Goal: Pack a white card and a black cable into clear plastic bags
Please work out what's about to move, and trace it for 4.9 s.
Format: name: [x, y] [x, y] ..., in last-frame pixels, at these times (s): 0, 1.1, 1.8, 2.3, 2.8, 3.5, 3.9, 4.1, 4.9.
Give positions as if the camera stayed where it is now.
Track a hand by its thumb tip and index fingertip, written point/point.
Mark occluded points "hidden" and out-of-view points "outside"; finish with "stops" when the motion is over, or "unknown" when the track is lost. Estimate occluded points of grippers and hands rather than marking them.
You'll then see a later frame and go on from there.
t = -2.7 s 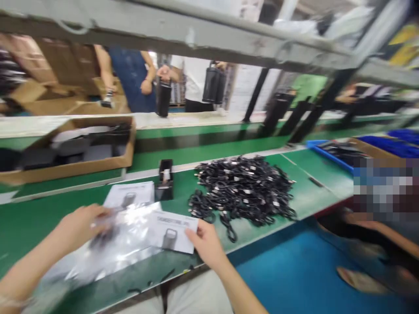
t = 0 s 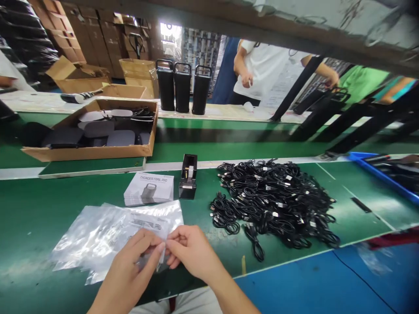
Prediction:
white printed card: [145, 235] [130, 233] [137, 233] [121, 239] [144, 249] [152, 243] [155, 249] [155, 248] [154, 238]
clear plastic bag: [130, 249] [121, 248] [123, 250] [118, 245] [142, 252] [152, 241] [155, 246] [155, 244] [154, 240]
coiled black cable: hidden [176, 235] [156, 247] [112, 253] [137, 277] [150, 260] [154, 265] [156, 260] [155, 256]
left hand: [163, 246]/[163, 253] [155, 232]/[157, 240] [161, 241]/[165, 244] [105, 214]/[117, 192] [138, 234]/[151, 226] [147, 217]/[150, 219] [144, 222]/[153, 217] [131, 213]/[148, 205] [147, 219]/[153, 216]
right hand: [162, 242]/[161, 246] [180, 239]/[177, 242] [168, 239]/[160, 240] [105, 234]/[117, 235] [154, 281]/[162, 251] [173, 236]/[173, 194] [182, 216]/[168, 221] [182, 222]/[165, 232] [182, 192]/[182, 202]

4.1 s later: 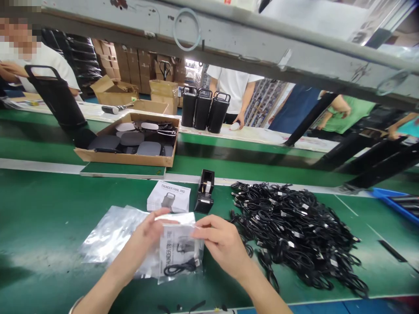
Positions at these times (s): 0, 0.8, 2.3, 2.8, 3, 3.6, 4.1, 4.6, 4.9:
white printed card: [180, 255] [176, 245] hidden hidden hidden hidden hidden hidden hidden
white printed card: hidden [167, 196] [163, 197] [163, 197] [163, 197] [164, 198] [163, 198] [192, 229] [209, 247]
left hand: [164, 217]/[173, 213] [173, 226]/[175, 224] unknown
right hand: [204, 234]/[189, 241] [202, 206]/[201, 215] [175, 209]/[176, 202] [175, 211]/[175, 203] [174, 209]/[174, 203] [174, 205]/[178, 204] [174, 204]/[171, 207] [203, 232]/[200, 229] [222, 250]/[217, 244]

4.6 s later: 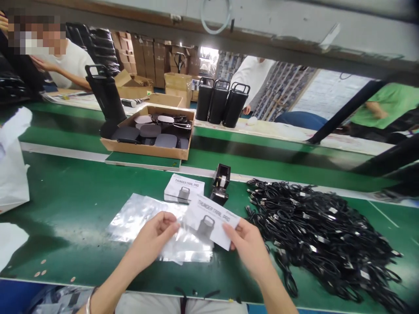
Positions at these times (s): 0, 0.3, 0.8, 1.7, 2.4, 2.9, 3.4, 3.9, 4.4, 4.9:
white printed card: [211, 221] [227, 240] [217, 239] [212, 268] [204, 247] [196, 240] [189, 233] [181, 226] [188, 242] [208, 297]
clear plastic bag: [172, 237] [171, 236] [169, 238] [163, 240] [164, 238] [164, 238] [164, 238] [164, 238] [180, 242] [203, 274]
coiled black cable: hidden hidden hidden hidden hidden hidden [233, 246] [207, 237] [180, 241] [187, 283]
left hand: [180, 223]/[180, 225] [183, 233]/[180, 239] [183, 232]/[179, 244] [185, 240]/[185, 240] [192, 247]/[187, 244] unknown
right hand: [221, 225]/[216, 221] [239, 243]/[233, 238] [227, 244]/[222, 238] [220, 268]/[216, 274] [211, 251]/[209, 252] [270, 252]/[275, 244] [241, 238]/[236, 233] [215, 233]/[214, 238] [184, 246]/[183, 246] [224, 277]/[227, 266]

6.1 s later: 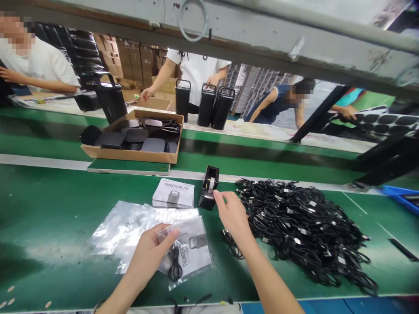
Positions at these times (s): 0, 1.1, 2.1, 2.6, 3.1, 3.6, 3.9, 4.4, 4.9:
white printed card: [191, 247] [167, 237] hidden hidden hidden hidden hidden hidden hidden
clear plastic bag: [185, 250] [169, 247] hidden hidden hidden hidden hidden hidden hidden
coiled black cable: [175, 263] [164, 264] hidden hidden hidden hidden hidden hidden hidden
white printed card: [174, 192] [174, 192] [152, 224] [219, 244] [211, 252] [206, 257] [196, 271] [181, 251] [148, 246]
clear plastic bag: hidden hidden [147, 254] [158, 245] [154, 245] [150, 247] [148, 248] [155, 251] [142, 258]
coiled black cable: [232, 244] [232, 244] [232, 244] [232, 244] [232, 244] [232, 244] [232, 244] [232, 244] [228, 234]
left hand: [182, 229]/[179, 238] [159, 236]/[159, 235] [130, 229]/[144, 224] [178, 245]/[178, 238] [176, 243]/[174, 255] [175, 245]/[175, 250] [179, 255]/[177, 251] [180, 249]/[180, 256] [183, 244]/[182, 250]
right hand: [216, 195]/[215, 199] [173, 245]/[185, 259] [163, 226]/[164, 228] [232, 236]/[230, 242] [229, 244]/[228, 251] [221, 249]/[222, 257] [213, 255]/[214, 266] [198, 246]/[203, 250] [229, 243]/[226, 230]

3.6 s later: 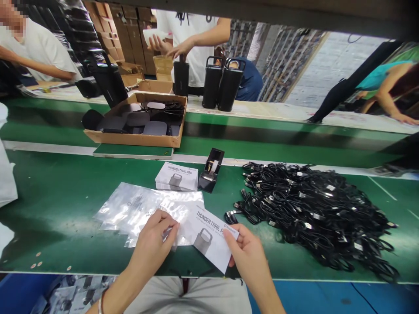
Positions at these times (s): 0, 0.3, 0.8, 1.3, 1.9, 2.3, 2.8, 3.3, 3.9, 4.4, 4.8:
white printed card: [209, 235] [200, 248] [188, 231] [158, 224] [159, 227] [158, 223] [165, 256] [167, 249] [167, 222] [170, 226] [173, 224]
clear plastic bag: [154, 225] [152, 226] [157, 229] [146, 235] [150, 237] [160, 229] [177, 247] [174, 244] [175, 221] stops
coiled black cable: [232, 219] [232, 219] [232, 219] [233, 216] [194, 218] [155, 231] [130, 262] [135, 256] [149, 225] [157, 219] [164, 223]
left hand: [176, 224]/[178, 229] [181, 233]/[179, 230] [181, 228]/[181, 234] [185, 223]/[184, 229] [181, 222]/[181, 230] [157, 204]/[158, 210] [167, 217]/[165, 214] [171, 213]/[166, 216] [165, 198]/[165, 209] [161, 193]/[164, 198] [162, 195]/[169, 192]
right hand: [222, 230]/[224, 237] [215, 235]/[216, 244] [199, 226]/[204, 230] [232, 224]/[230, 212] [194, 223]/[201, 212] [162, 236]/[170, 231] [180, 247]/[185, 224] [205, 252]/[212, 234] [206, 187]/[210, 175] [195, 200]/[192, 180] [202, 198]/[188, 199]

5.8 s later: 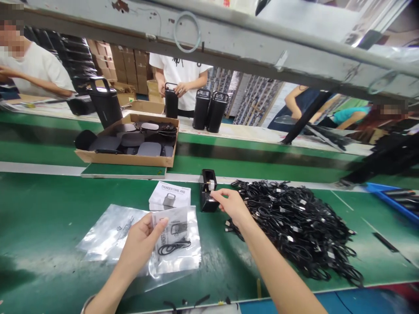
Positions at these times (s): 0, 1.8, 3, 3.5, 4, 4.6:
white printed card: [170, 195] [166, 195] [200, 238] stops
left hand: [171, 219]/[168, 226] [79, 286]/[104, 277] [163, 240]/[165, 250] stops
right hand: [215, 191]/[215, 198] [178, 206]/[176, 210] [213, 243]/[213, 250] [215, 242]/[214, 250] [210, 243]/[208, 248] [209, 248]/[207, 254]

